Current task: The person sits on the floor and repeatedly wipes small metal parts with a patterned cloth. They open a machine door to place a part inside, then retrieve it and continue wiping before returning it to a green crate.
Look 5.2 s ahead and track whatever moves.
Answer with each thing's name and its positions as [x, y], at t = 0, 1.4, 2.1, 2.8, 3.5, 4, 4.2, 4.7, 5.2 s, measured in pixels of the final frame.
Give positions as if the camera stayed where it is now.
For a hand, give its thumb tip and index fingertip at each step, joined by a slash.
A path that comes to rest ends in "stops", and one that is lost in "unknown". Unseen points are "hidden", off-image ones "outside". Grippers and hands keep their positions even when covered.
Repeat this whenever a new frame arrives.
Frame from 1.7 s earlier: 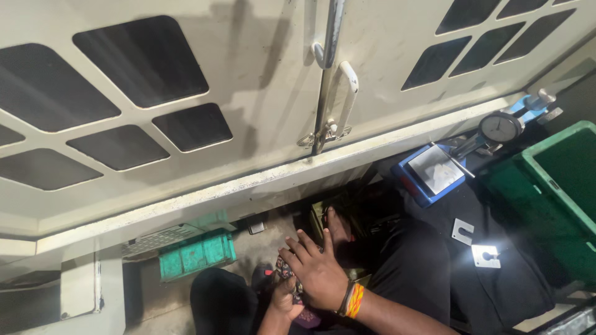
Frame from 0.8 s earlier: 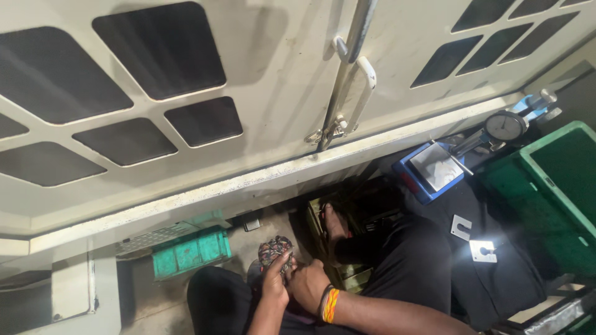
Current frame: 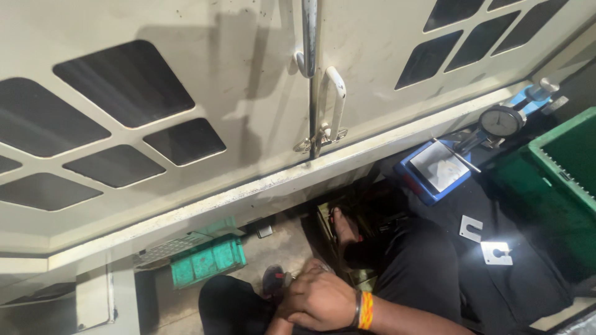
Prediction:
dark leaf-patterned cloth: [312, 273] [321, 279] [322, 278] [326, 273] [327, 275] [320, 272] [316, 259] [307, 256] [313, 279]
left hand: [323, 303]/[318, 277] [327, 294]/[324, 271] [329, 290]/[325, 270] [330, 287]/[326, 268] [332, 284]/[329, 268] [329, 279]/[328, 267] [325, 271]/[328, 259] [294, 257]/[315, 253] [323, 279]/[331, 273]
right hand: [292, 321]/[284, 311] [312, 329]/[294, 295] [310, 329]/[298, 300] [310, 327]/[294, 293] [310, 327]/[295, 296] [308, 323]/[304, 293] [312, 314]/[299, 284] [304, 314]/[279, 263] [309, 310]/[294, 274]

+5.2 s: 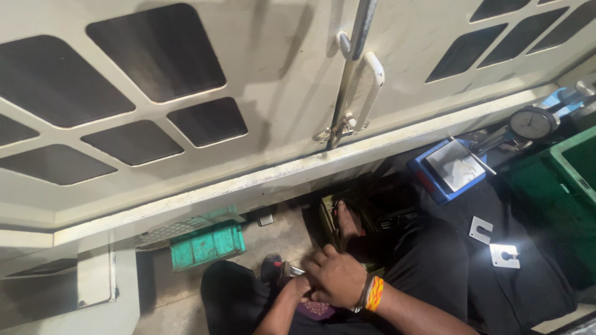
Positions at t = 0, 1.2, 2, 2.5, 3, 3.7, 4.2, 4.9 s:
dark leaf-patterned cloth: [319, 270] [250, 227] [264, 227] [267, 228] [283, 227] [409, 129] [288, 106] [130, 155]
cream sliding machine door with windows: [161, 71] [161, 71] [161, 71] [161, 71] [161, 71] [149, 79] outside outside
dull dark metal rod: hidden hidden hidden hidden hidden outside outside [291, 324]
left hand: [327, 271]/[335, 265] [233, 234]/[239, 214] [248, 231]/[257, 214] [253, 229]/[263, 217] [279, 234]/[269, 204] [416, 156]/[396, 71] [312, 129]/[262, 77] [161, 158]/[85, 138]
right hand: [317, 300]/[303, 264] [447, 261]/[452, 238] outside outside unknown

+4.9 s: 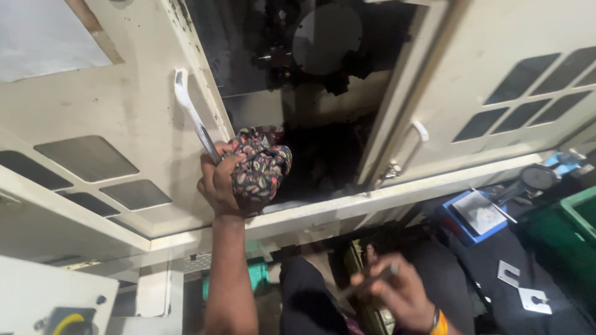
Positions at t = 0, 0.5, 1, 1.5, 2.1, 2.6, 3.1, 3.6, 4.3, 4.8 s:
dark leaf-patterned cloth: [258, 169] [229, 195] [207, 198] [179, 202] [179, 214] [165, 195] [154, 175] [278, 150] [434, 163] [447, 164]
cream sliding machine door with windows: [84, 160] [50, 198] [34, 207] [2, 210] outside [77, 193] [99, 152] [149, 132] [278, 128] [292, 150]
dull dark metal rod: [368, 282] [228, 127] [219, 82] [197, 84] [183, 97] [169, 110] [169, 110] hidden hidden hidden
shiny machined metal rod: hidden [213, 98] [213, 98] [235, 96] [220, 91] [202, 159] [174, 261] outside [426, 226] [547, 236]
left hand: [273, 173]/[239, 156] [204, 197]/[193, 186] [186, 207]/[173, 200] [157, 211]/[143, 209] [144, 220]/[138, 206] [138, 197]/[124, 193] [167, 173]/[111, 170] [294, 164]/[243, 139] [441, 187]/[426, 132] [458, 160]/[446, 143]
right hand: [375, 285]/[375, 272] [246, 114]/[244, 125] [268, 76]/[255, 83] [252, 81]/[240, 87] [230, 79]/[220, 94] [294, 108]/[283, 119] outside/[163, 322] outside [420, 230]/[422, 223] [525, 235]/[530, 233]

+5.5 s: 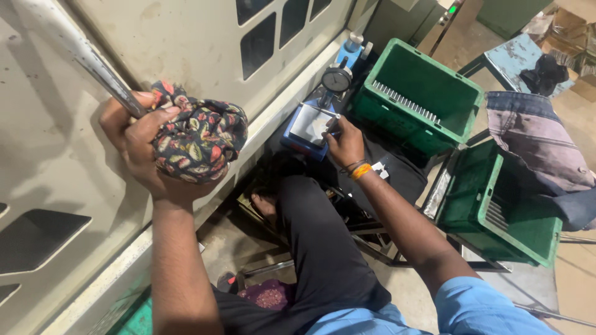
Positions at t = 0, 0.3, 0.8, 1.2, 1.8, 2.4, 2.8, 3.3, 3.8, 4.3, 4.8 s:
dark leaf-patterned cloth: [198, 135] [200, 134] [200, 138] [207, 135] [209, 134] [223, 186] [342, 209] [331, 211] [345, 203] [346, 205] [351, 206]
small metal gauge plate with U slot: [357, 163] [357, 163] [357, 163] [357, 163] [357, 163] [357, 163] [357, 163] [355, 162] [355, 172] [348, 171] [345, 167]
shiny machined metal rod: [331, 128] [330, 129] [326, 122] [327, 116] [327, 115] [378, 156] [362, 158] [357, 156] [359, 161] [355, 166] [350, 169]
left hand: [210, 123]/[174, 112] [201, 117]/[174, 107] [204, 119]/[174, 112] [222, 127]/[182, 111] [231, 126]/[186, 108] [224, 192]/[210, 162] [349, 195]/[334, 192] [340, 196]/[342, 200] [346, 168]/[341, 183] [337, 173]/[345, 178] [338, 171]/[346, 177]
right hand: [326, 134]/[330, 125] [325, 134]/[330, 127] [322, 130]/[325, 121] [323, 124]/[324, 116] [321, 122]/[325, 115] [369, 164]/[374, 160] [354, 171]/[363, 154] [355, 171]/[362, 162] [356, 167]/[356, 175] [368, 172]/[364, 167] [365, 173]/[360, 171]

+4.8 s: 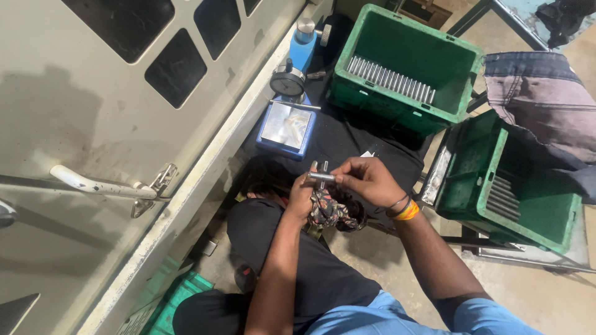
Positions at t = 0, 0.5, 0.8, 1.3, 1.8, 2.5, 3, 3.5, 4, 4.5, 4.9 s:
dark leaf-patterned cloth: [333, 209] [333, 210] [329, 208] [327, 216] [330, 213] [326, 214] [326, 212] [323, 214] [323, 218] [324, 224] [324, 223]
small metal gauge plate with U slot: [319, 174] [325, 174] [327, 174] [347, 151] [347, 133] stops
metal gauge plate with keyhole slot: [368, 156] [368, 156] [368, 156] [368, 156] [368, 156] [363, 168] [363, 169] [335, 180] [327, 189] stops
shiny machined metal rod: [323, 177] [330, 178] [343, 162] [356, 139] [372, 160] [370, 164] [375, 162] [349, 170] [330, 192] [324, 200] [323, 199]
left hand: [316, 173]/[325, 178] [317, 171]/[330, 175] [319, 170]/[330, 176] [336, 183]/[334, 182] [334, 182]/[334, 180] [330, 186]/[330, 183] [331, 182]/[329, 181] [323, 175]/[320, 186] [318, 176]/[324, 190] stops
right hand: [339, 179]/[335, 177] [333, 182]/[340, 185] [335, 175]/[339, 178] [350, 148]/[354, 148] [363, 174]/[382, 159] [356, 181]/[388, 168] [363, 175]/[380, 170] [347, 181]/[348, 185] [351, 187]/[345, 189] [345, 199]/[342, 199] [341, 197]/[341, 198]

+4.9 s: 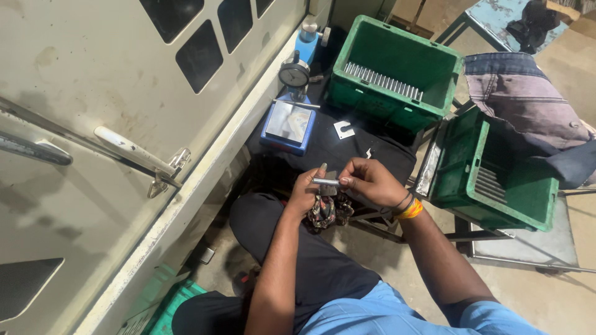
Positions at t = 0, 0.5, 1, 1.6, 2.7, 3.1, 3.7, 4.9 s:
dark leaf-patterned cloth: [328, 211] [327, 210] [326, 201] [328, 197] [337, 195] [339, 194] [330, 199] [269, 268]
metal gauge plate with keyhole slot: [327, 183] [328, 185] [332, 174] hidden [348, 153] stops
shiny machined metal rod: [327, 181] [326, 184] [348, 169] [363, 153] [358, 50] [345, 71] [358, 60] hidden
left hand: [322, 169]/[329, 181] [323, 167]/[326, 182] [322, 162]/[324, 177] [330, 162]/[327, 163] [339, 160]/[336, 164] [343, 160]/[339, 164] [323, 163]/[326, 165] [249, 297]/[248, 243]
right hand: [343, 180]/[343, 182] [338, 181]/[343, 188] [338, 180]/[343, 184] [364, 162]/[368, 162] [354, 58]/[366, 40] [345, 70]/[344, 65] [353, 135]/[356, 128] [273, 272]/[267, 245]

